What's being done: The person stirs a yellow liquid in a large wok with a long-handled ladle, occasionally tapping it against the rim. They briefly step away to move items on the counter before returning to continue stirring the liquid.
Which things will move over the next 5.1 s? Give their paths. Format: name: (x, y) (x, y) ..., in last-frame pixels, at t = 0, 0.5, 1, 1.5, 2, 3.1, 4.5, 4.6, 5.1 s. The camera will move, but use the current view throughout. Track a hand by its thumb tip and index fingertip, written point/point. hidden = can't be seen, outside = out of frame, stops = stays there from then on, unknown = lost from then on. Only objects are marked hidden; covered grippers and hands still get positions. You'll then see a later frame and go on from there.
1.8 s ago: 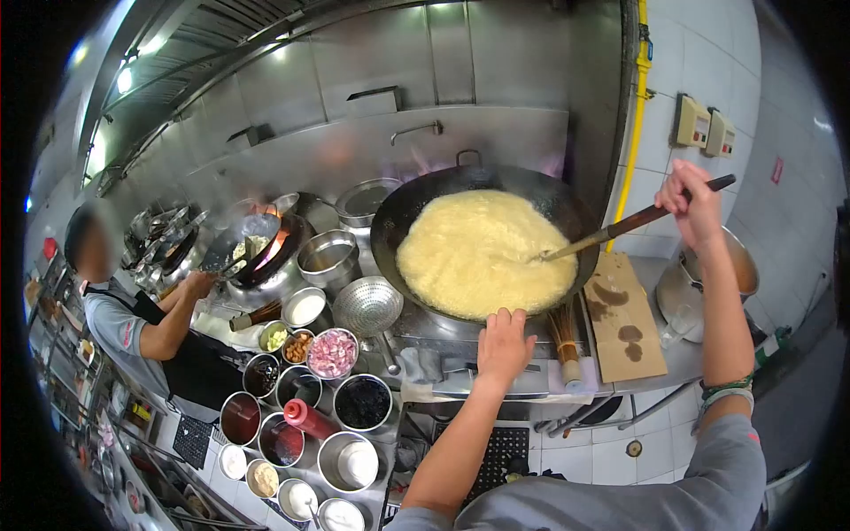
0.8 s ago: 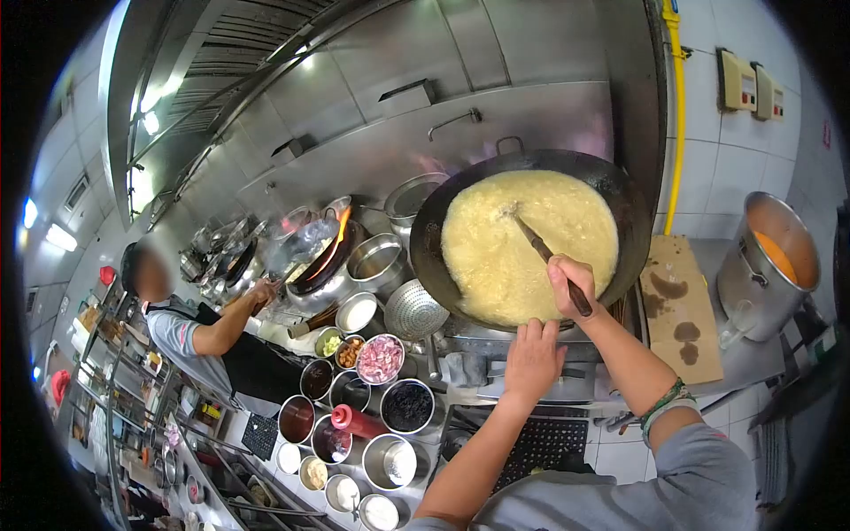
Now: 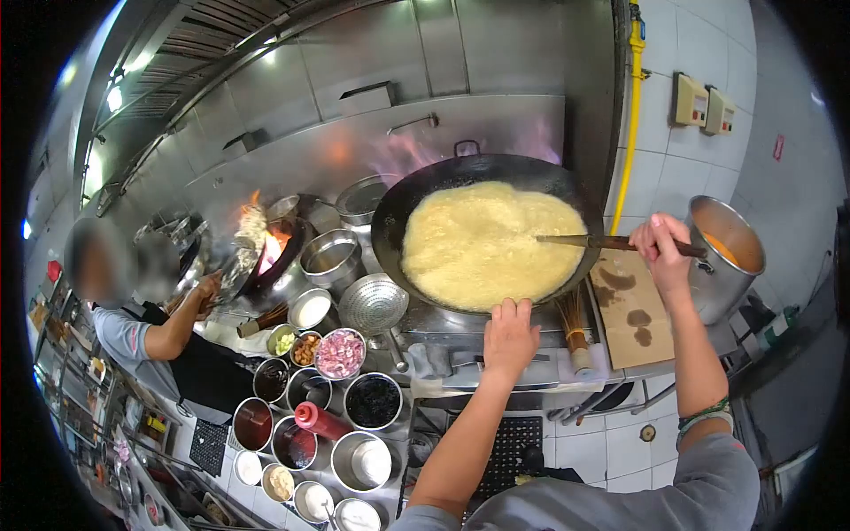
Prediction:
long wooden-handled metal ladle: (600, 242) (638, 227) (558, 226) (529, 227) (583, 218) (574, 230) (618, 239) (620, 239) (572, 246)
left hand: (537, 327)/(526, 307) (540, 321)/(529, 300) (509, 420)/(485, 403) (507, 411)/(483, 395) (512, 418)/(495, 395) (519, 414)/(499, 400) (498, 397)/(501, 397) stops
right hand: (657, 216)/(656, 247) (720, 164)/(721, 190) (615, 207)/(611, 232) (579, 218)/(578, 239) (645, 175)/(650, 200) (648, 201)/(644, 224) (709, 208)/(704, 232) (721, 197)/(716, 223) (660, 228)/(653, 253)

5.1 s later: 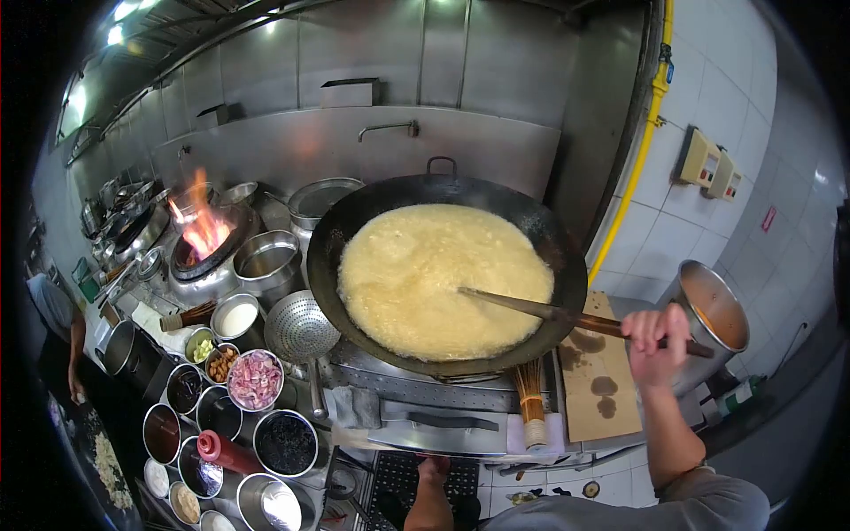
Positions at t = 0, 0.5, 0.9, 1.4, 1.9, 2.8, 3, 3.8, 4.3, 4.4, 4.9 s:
long wooden-handled metal ladle: (558, 313) (503, 279) (545, 288) (608, 301) (582, 308) (504, 290) (515, 291) (629, 295) (610, 293) (597, 291) (530, 281)
left hand: (434, 444)/(438, 448) (432, 446)/(437, 448) (435, 445)/(439, 448) (432, 444)/(436, 448) (431, 445)/(437, 446) (434, 450)/(438, 452) (435, 448)/(438, 451) (446, 460)/(448, 458) (482, 448)/(467, 425) (495, 411)/(479, 381) (509, 383)/(485, 382)
right hand: (678, 309)/(661, 338) (570, 300)/(563, 322) (625, 291)/(615, 316) (737, 271)/(725, 304) (720, 277)/(706, 307) (569, 308)/(561, 331) (591, 305)/(581, 329) (746, 261)/(737, 291) (697, 269)/(689, 296) (674, 278)/(662, 305) (553, 308)/(547, 321)

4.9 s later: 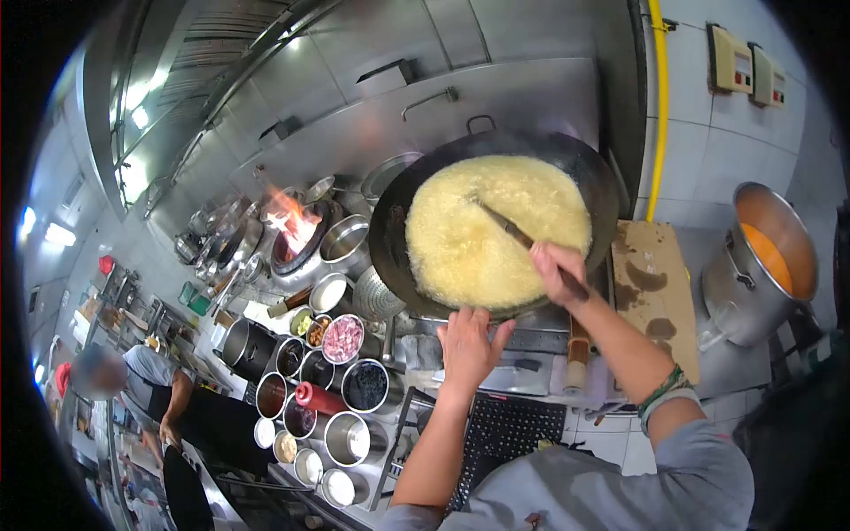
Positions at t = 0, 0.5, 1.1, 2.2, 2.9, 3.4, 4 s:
long wooden-handled metal ladle: (515, 231) (589, 218) (605, 218) (501, 204) (570, 187) (570, 192) (501, 237)
right hand: (540, 254)/(541, 266) (624, 185)/(631, 218) (697, 81)/(708, 115) (537, 216)/(539, 234) (597, 126)/(614, 161) (630, 39)/(646, 70) (545, 249)/(536, 252)

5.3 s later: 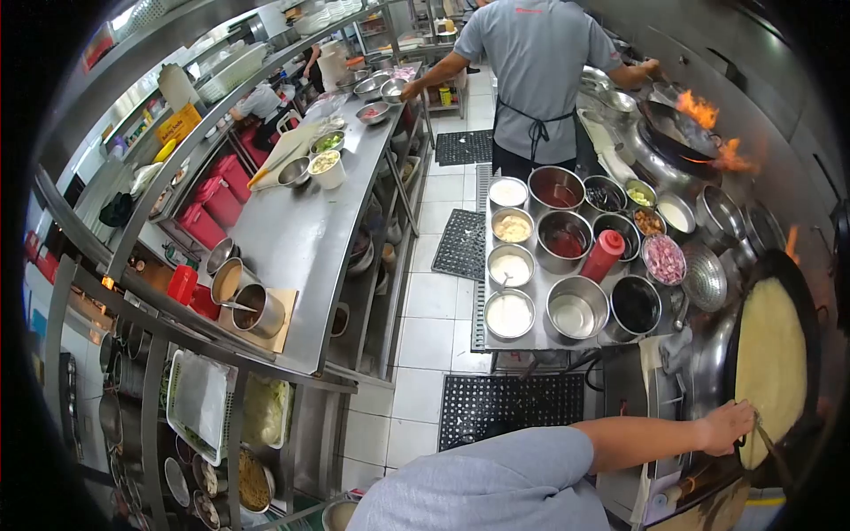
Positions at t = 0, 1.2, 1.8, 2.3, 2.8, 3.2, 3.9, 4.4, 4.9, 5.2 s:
long wooden-handled metal ladle: (773, 454) (791, 437) hidden (774, 487) (791, 429) (786, 412) (781, 445) (775, 474) hidden (796, 423)
left hand: (726, 455)/(749, 424) (727, 446)/(745, 427) (724, 448)/(744, 427) (729, 450)/(751, 428) (726, 453)/(745, 435) (731, 450)/(740, 438) (730, 462)/(749, 443) (727, 450)/(741, 441) (732, 458)/(756, 441) (732, 457)/(755, 442)

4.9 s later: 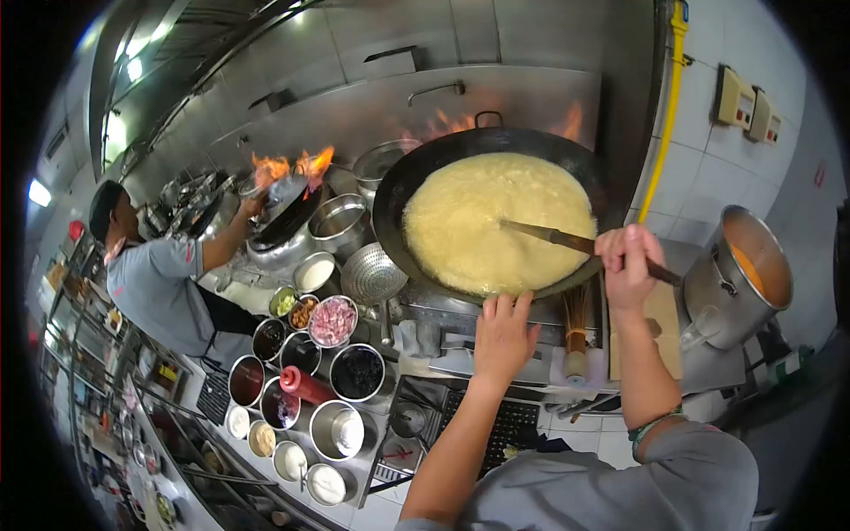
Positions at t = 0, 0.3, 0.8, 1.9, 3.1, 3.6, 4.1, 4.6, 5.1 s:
long wooden-handled metal ladle: (568, 240) (536, 225) (578, 230) (614, 257) hidden hidden (621, 240) (548, 225) (559, 207)
right hand: (634, 227)/(624, 254) (556, 249)/(552, 261) (598, 224)/(596, 248) (702, 231)/(689, 269) unknown

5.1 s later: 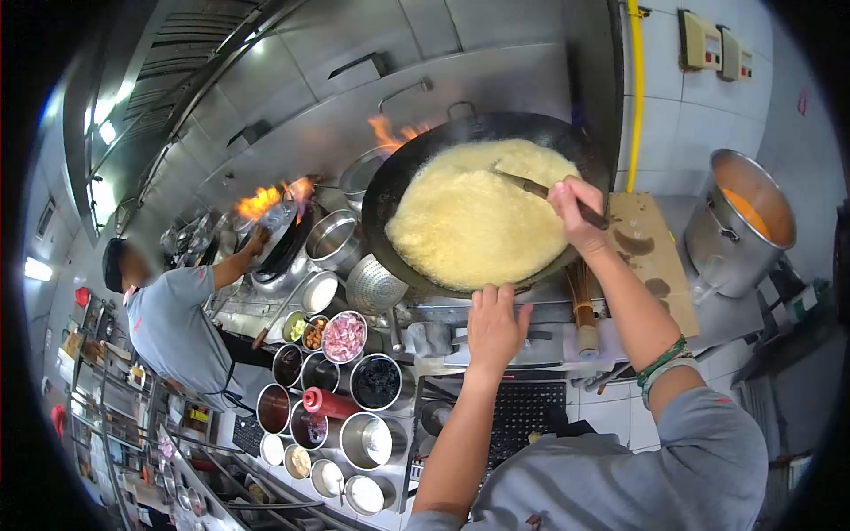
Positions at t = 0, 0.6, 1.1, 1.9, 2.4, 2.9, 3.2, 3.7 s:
long wooden-handled metal ladle: (534, 187) (612, 198) (575, 178) (516, 196) (573, 217) (601, 213) (561, 184) (519, 189)
right hand: (558, 185)/(562, 207) (674, 114)/(686, 154) (642, 122)/(643, 156) (542, 202)/(544, 221) (623, 183)/(626, 218) (719, 126)/(719, 167) (640, 141)/(638, 172) (564, 197)/(563, 202)

